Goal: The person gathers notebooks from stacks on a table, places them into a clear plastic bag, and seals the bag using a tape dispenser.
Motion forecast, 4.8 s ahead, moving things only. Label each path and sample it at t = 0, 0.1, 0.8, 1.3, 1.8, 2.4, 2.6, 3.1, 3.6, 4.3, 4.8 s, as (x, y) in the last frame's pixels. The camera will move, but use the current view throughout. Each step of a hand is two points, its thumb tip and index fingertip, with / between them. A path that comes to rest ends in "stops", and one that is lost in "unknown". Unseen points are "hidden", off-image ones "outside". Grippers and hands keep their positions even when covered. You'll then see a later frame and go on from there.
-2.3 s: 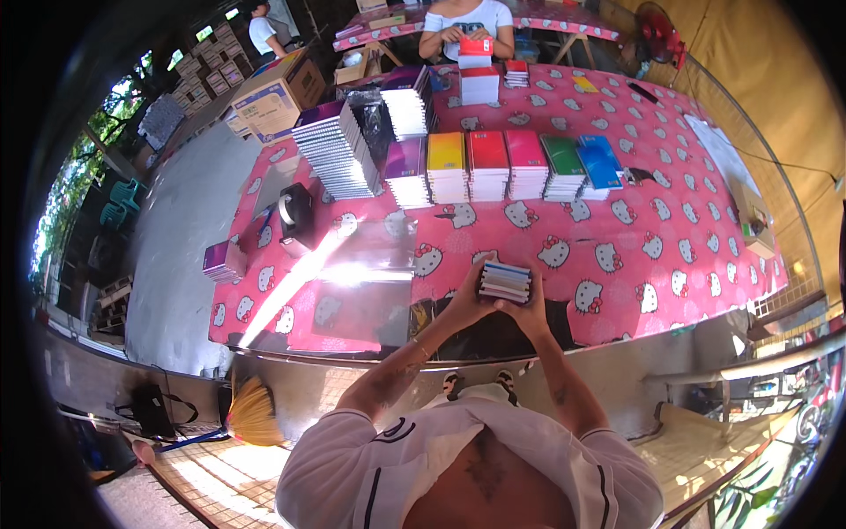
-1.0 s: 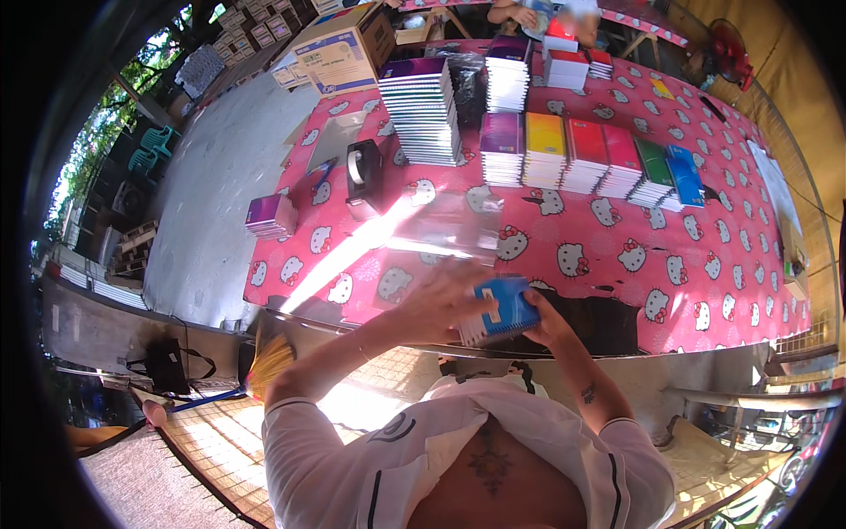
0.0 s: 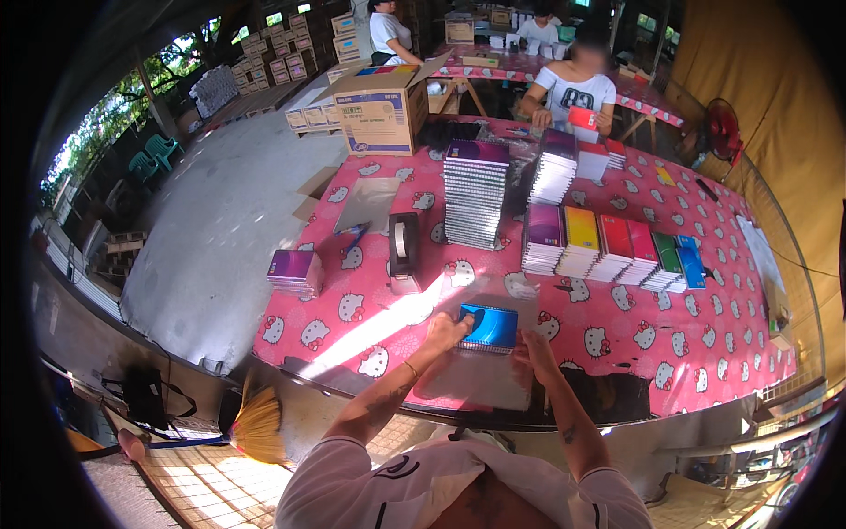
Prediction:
clear plastic wrapper: (484, 357) (484, 357) (482, 347) (484, 336) (496, 319) (493, 315) (497, 323) (490, 331) (484, 330) (475, 330) (495, 329)
left hand: (474, 317)/(461, 325) (466, 315)/(455, 318) (450, 378)/(452, 366) (443, 319)/(443, 321) (489, 287)/(487, 285) (490, 288)/(491, 283) (490, 308)/(492, 305) (489, 330)/(490, 322) (483, 337)/(486, 313) (392, 266)/(388, 260) (478, 318)/(474, 322)
right hand: (523, 331)/(516, 331) (524, 338)/(521, 337) (506, 384)/(510, 378) (522, 356)/(529, 339) (468, 368)/(475, 339) (471, 366)/(472, 339) (472, 362)/(473, 334) (470, 362)/(475, 338) (492, 345)/(497, 321) (492, 348)/(491, 329) (500, 350)/(500, 332)

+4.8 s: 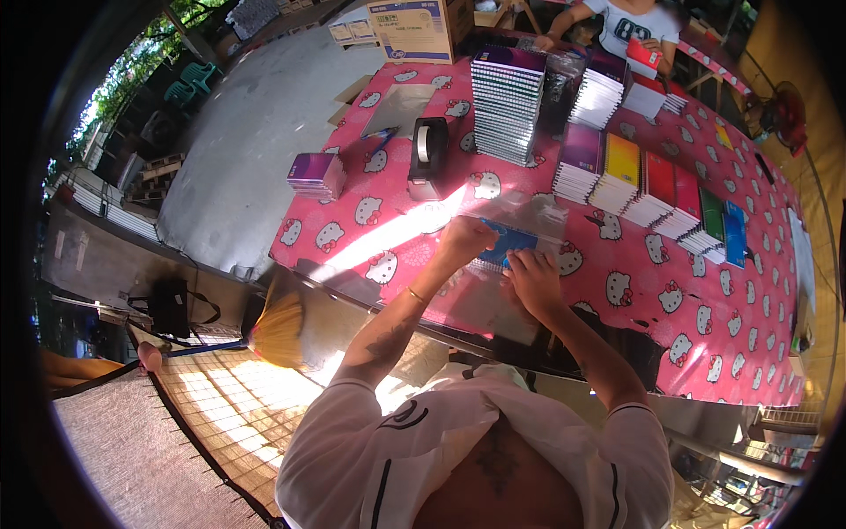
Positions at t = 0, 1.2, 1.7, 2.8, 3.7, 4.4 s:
bundle of small spiral notebooks: (504, 247) (502, 249) (523, 247) (497, 246) (501, 250) (501, 256)
left hand: (491, 235)/(487, 239) (331, 180)/(301, 174) (487, 256)/(495, 236) (466, 219)/(473, 208) (512, 223)/(517, 174) (493, 243)/(501, 231)
right hand: (510, 273)/(512, 253) (516, 238)/(523, 225) (549, 213)/(539, 220) (482, 241)/(487, 220) (512, 238)/(514, 211) (512, 242)/(512, 227)

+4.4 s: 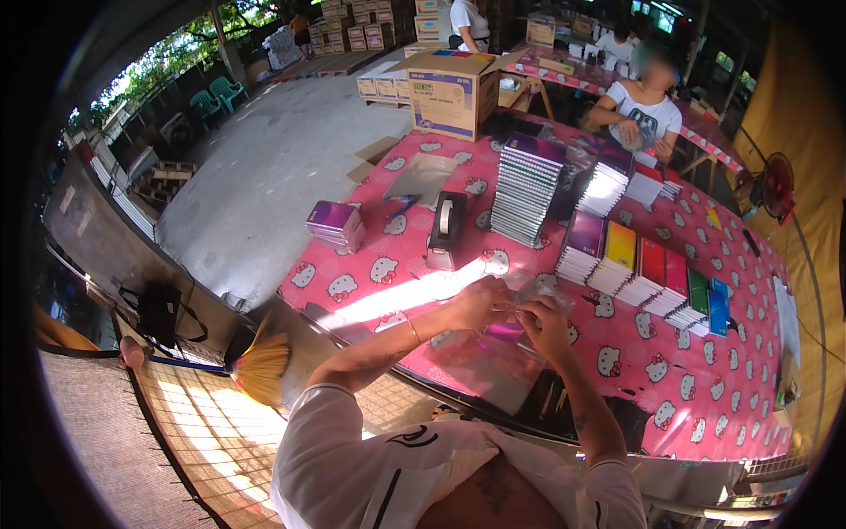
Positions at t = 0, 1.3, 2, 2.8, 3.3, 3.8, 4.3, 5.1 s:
left hand: (504, 315)/(513, 304) (418, 263)/(414, 262) (513, 291)/(510, 288) (507, 341)/(500, 307) (446, 250)/(435, 239) (425, 256)/(422, 255) (510, 319)/(518, 316) (531, 324)/(532, 281)
right hand: (522, 315)/(523, 302) (517, 307)/(527, 292) (517, 308)/(525, 291) (543, 338)/(541, 316) (530, 329)/(533, 312) (499, 336)/(506, 318) (522, 329)/(531, 313) (523, 333)/(533, 303)

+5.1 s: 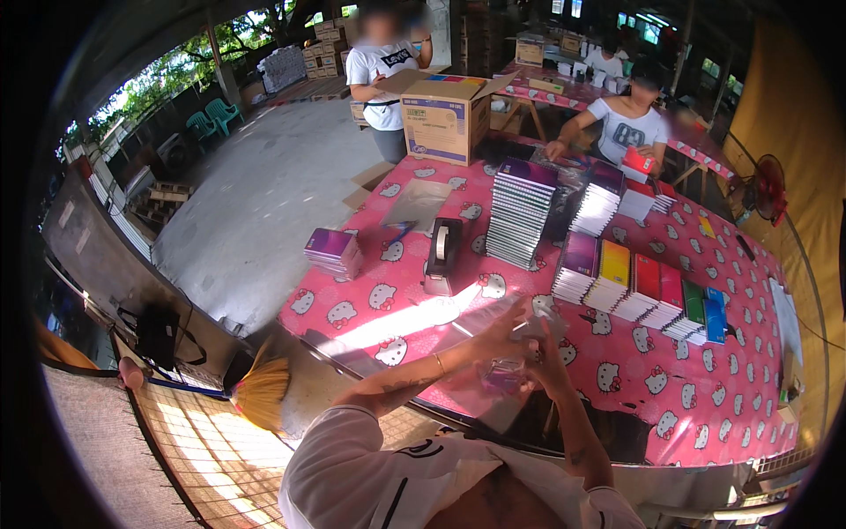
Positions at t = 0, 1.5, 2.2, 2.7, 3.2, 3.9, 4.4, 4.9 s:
bundle of small spiral notebooks: (509, 364) (529, 372) (516, 381) (528, 363) (519, 369) (524, 369) (496, 356) (334, 227)
clear plastic wrapper: (513, 354) (529, 370) (517, 379) (529, 361) (519, 368) (524, 368) (496, 356) (334, 227)
left hand: (532, 346)/(531, 303) (521, 379)/(530, 364) (502, 375)/(511, 362) (515, 353)/(509, 343) (437, 267)/(434, 266) (516, 355)/(516, 346) (478, 376)/(477, 341) (322, 222)/(326, 244)
right hand: (524, 355)/(533, 325) (514, 377)/(523, 358) (514, 379)/(520, 372) (521, 371)/(530, 350) (521, 366)/(527, 351) (523, 368)/(538, 345) (544, 362)/(536, 333) (524, 373)/(527, 362)

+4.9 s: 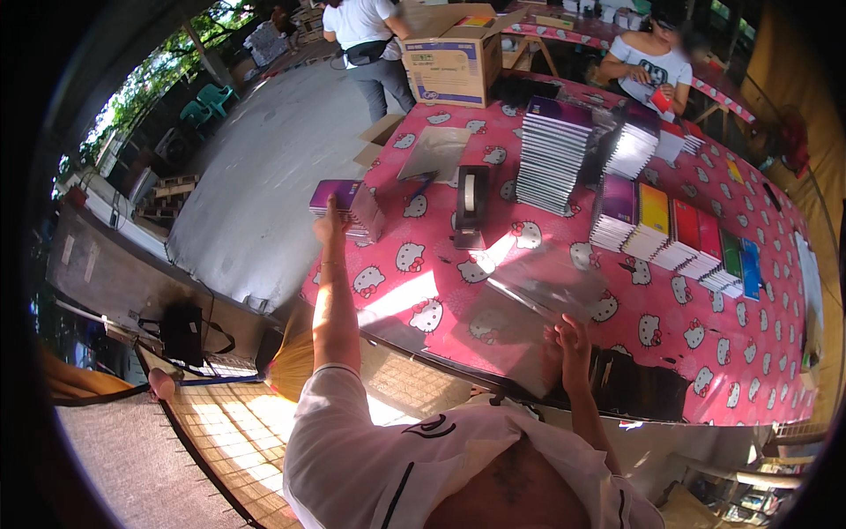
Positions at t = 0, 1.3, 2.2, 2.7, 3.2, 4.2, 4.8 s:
bundle of small spiral notebooks: (336, 200) (350, 209) stops
clear plastic wrapper: (336, 200) (350, 209) stops
red spiral notebook: hidden (676, 219) (676, 219) (703, 280) (683, 344) stops
blue spiral notebook: hidden (758, 256) (758, 256) (758, 256) (758, 258) (747, 343) (746, 351)
left hand: (322, 195)/(331, 216) (668, 362)/(678, 344) (670, 358)/(684, 343) (681, 311)/(695, 302) (669, 244)/(674, 219) (632, 231)/(640, 205) (691, 259)/(700, 234)
right hand: (560, 329)/(561, 316) (701, 303)/(702, 289) (708, 302)/(715, 284) (695, 338)/(694, 330) (750, 281)/(752, 269) (751, 359)/(752, 351) (753, 369)/(753, 363)

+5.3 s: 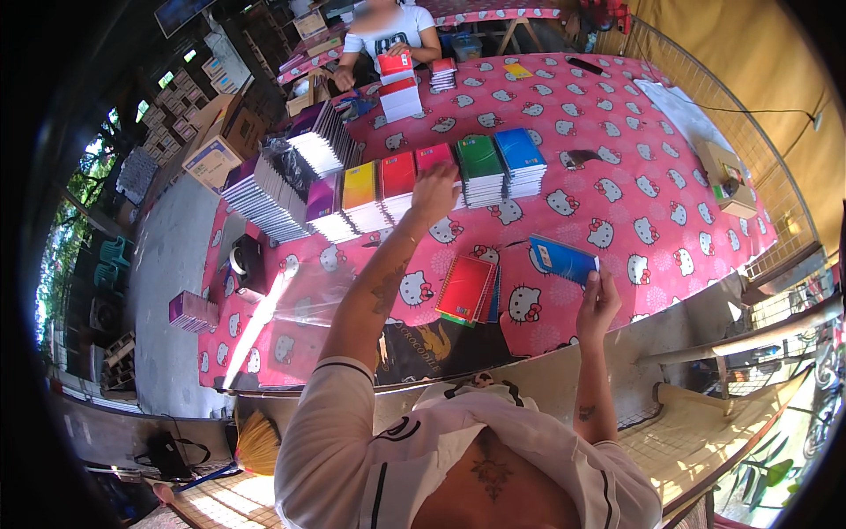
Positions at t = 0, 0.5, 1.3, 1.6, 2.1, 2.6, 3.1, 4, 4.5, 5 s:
stack of assorted-color notebooks: (468, 290) (468, 290) (468, 290) (468, 290) (474, 289) (445, 320) (428, 321) (433, 319) (282, 317) (338, 304)
blue spiral notebook: (563, 261) (556, 268) (484, 301) (484, 301) hidden hidden hidden hidden hidden hidden
green spiral notebook: (478, 156) (475, 158) (459, 294) (459, 294) hidden hidden hidden hidden hidden hidden
purple spiral notebook: (324, 197) (324, 197) (307, 203) (316, 196) (473, 281) (444, 317) hidden hidden hidden hidden
left hand: (457, 186)/(458, 169) (471, 171)/(477, 156) (337, 202)/(318, 195) (330, 212)/(330, 198) (468, 307)/(460, 290) (427, 353)/(427, 325) (428, 338)/(416, 296) (438, 347)/(428, 297) (268, 312)/(273, 314) (321, 294)/(319, 308)
right hand: (594, 272)/(592, 262) (572, 289)/(575, 277) (513, 289)/(516, 280) (508, 294)/(511, 285) (487, 282)/(491, 277) (451, 315)/(447, 305) (413, 342)/(443, 297) (427, 338)/(440, 306) (342, 344)/(337, 303) (370, 316)/(360, 277)

